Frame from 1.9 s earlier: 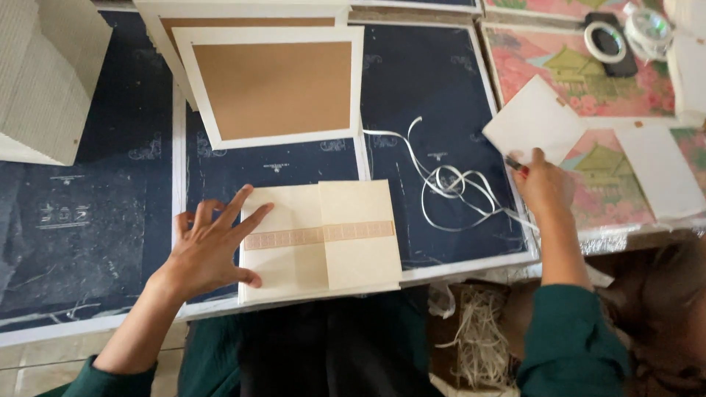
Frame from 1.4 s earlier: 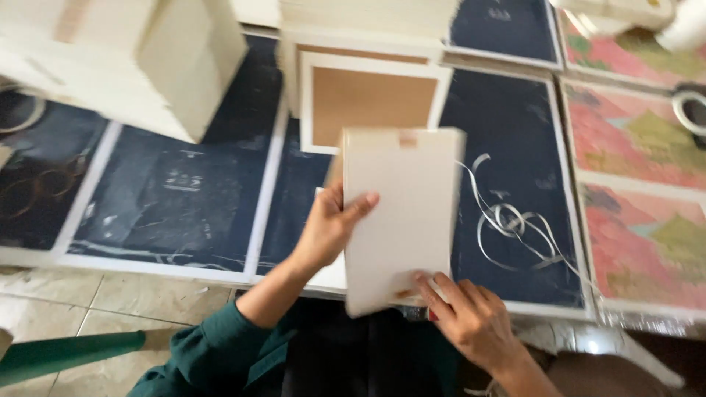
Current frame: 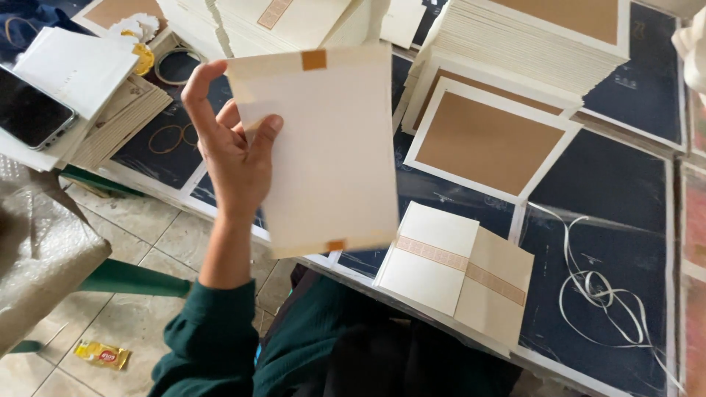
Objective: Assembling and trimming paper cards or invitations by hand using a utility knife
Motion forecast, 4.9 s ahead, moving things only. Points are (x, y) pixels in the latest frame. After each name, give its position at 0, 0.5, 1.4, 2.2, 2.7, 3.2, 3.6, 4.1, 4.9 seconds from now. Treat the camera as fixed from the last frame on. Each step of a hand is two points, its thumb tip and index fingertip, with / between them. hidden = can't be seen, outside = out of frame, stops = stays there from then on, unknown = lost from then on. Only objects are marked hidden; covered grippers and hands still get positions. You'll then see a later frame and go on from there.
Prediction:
red utility knife: hidden hidden outside (626, 357) (555, 332) (543, 327) (532, 322) stops
folded cream card with pink band: (322, 152) (381, 158) (699, 258) (529, 275) (467, 273) (461, 270) (460, 272) stops
brown board with white border: (489, 141) (489, 141) (488, 143) (422, 237) (407, 208) (407, 208) hidden hidden hidden
left hand: (277, 112)/(220, 75) (346, 117)/(306, 86) (441, 136)/(427, 129) (427, 266)/(426, 214) (385, 269)/(400, 253) (387, 269)/(400, 253) (385, 269)/(395, 254) (389, 270)/(397, 254) (387, 265)/(424, 222)

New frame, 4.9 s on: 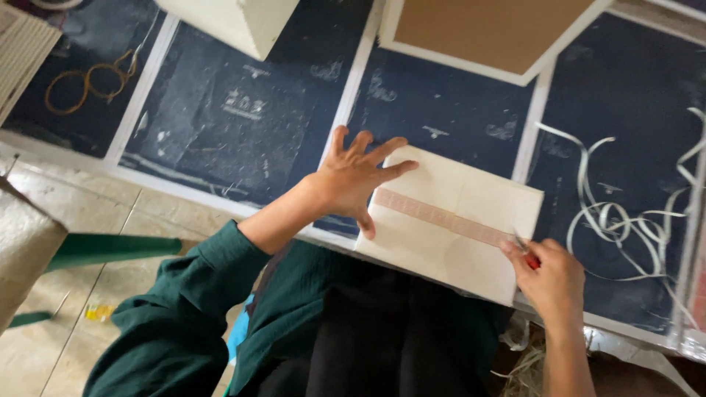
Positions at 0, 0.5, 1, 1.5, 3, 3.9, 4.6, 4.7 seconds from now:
red utility knife: (529, 257) (511, 246) (514, 246) (516, 245) (520, 257) (522, 207) stops
brown board with white border: (485, 28) (486, 8) (474, 10) (457, 1) (453, 207) (417, 220) stops
tangle of white backing strips: (612, 221) (612, 221) (612, 221) (612, 221) (612, 221) (612, 221) (504, 348) (528, 319)
left hand: (372, 219)/(412, 164) outside outside outside (375, 200)/(372, 172) (335, 196)/(332, 172) outside/(550, 358) (526, 378)/(518, 384)
right hand: (503, 248)/(525, 266) (492, 243)/(515, 264) (491, 241)/(518, 265) (491, 238)/(523, 266) (518, 252)/(537, 237) (660, 204)/outside (585, 382)/(559, 383) (584, 353)/(578, 360)

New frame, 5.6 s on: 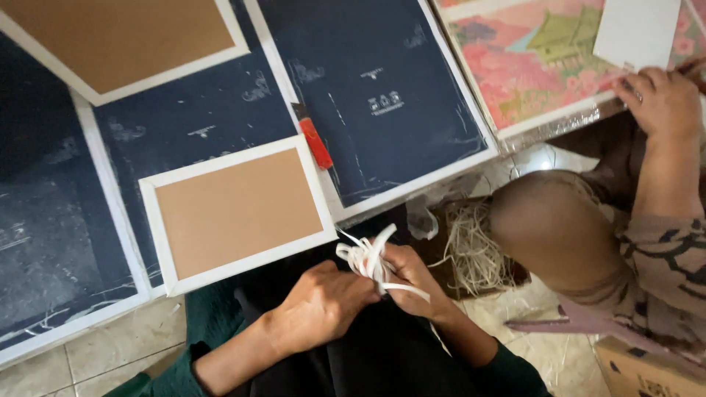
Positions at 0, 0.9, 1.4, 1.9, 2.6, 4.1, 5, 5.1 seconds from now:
red utility knife: (314, 141) (314, 141) (314, 141) (314, 141) (383, 97) (409, 103) stops
folded cream card with pink band: (638, 31) (638, 31) (638, 31) (638, 31) (638, 31) (168, 152) (111, 138) (111, 138)
left hand: (375, 290)/(366, 289) (170, 252)/(117, 225) (148, 242)/(111, 215) (122, 254)/(103, 222) (116, 249)/(116, 217) (170, 191)/(126, 159) (171, 170)/(130, 140) (182, 155)/(169, 126)
right hand: (363, 265)/(371, 270) (558, 134)/(565, 133) (634, 77)/(644, 76) (639, 89)/(643, 81) (371, 145)/(378, 124) (302, 164)/(311, 124) (499, 41)/(502, 19) (482, 36)/(483, 22)

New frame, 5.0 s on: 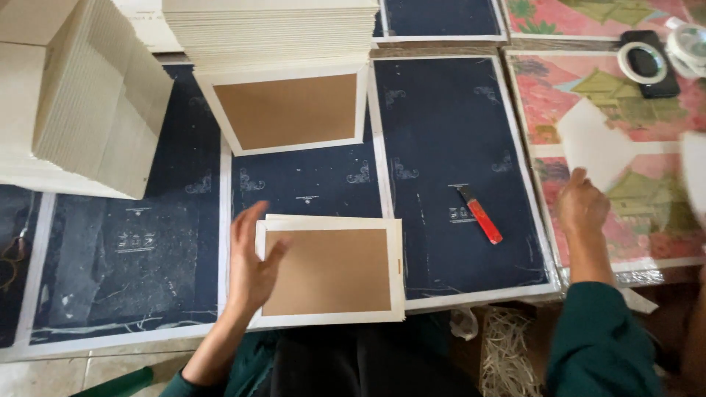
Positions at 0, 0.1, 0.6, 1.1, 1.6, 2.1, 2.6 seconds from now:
red utility knife: (481, 217) (481, 217) (468, 206) (380, 229) hidden hidden hidden
folded cream card with tape strips: (596, 146) (556, 128) (327, 259) (327, 278) (345, 279) (193, 151) (108, 215)
long white backing strip: hidden hidden hidden hidden (343, 210) (429, 210) (435, 137)
left hand: (287, 237)/(264, 203) (306, 235)/(297, 203) (311, 241)/(306, 218) (324, 257)/(318, 223) (320, 254)/(306, 215) (179, 199)/(157, 174) (115, 192)/(104, 174)
right hand: (572, 190)/(579, 173) (559, 186)/(563, 176) (463, 216)/(477, 202) (380, 241)/(381, 202) (379, 226)/(372, 191) (470, 223)/(463, 217) (585, 193)/(581, 175)

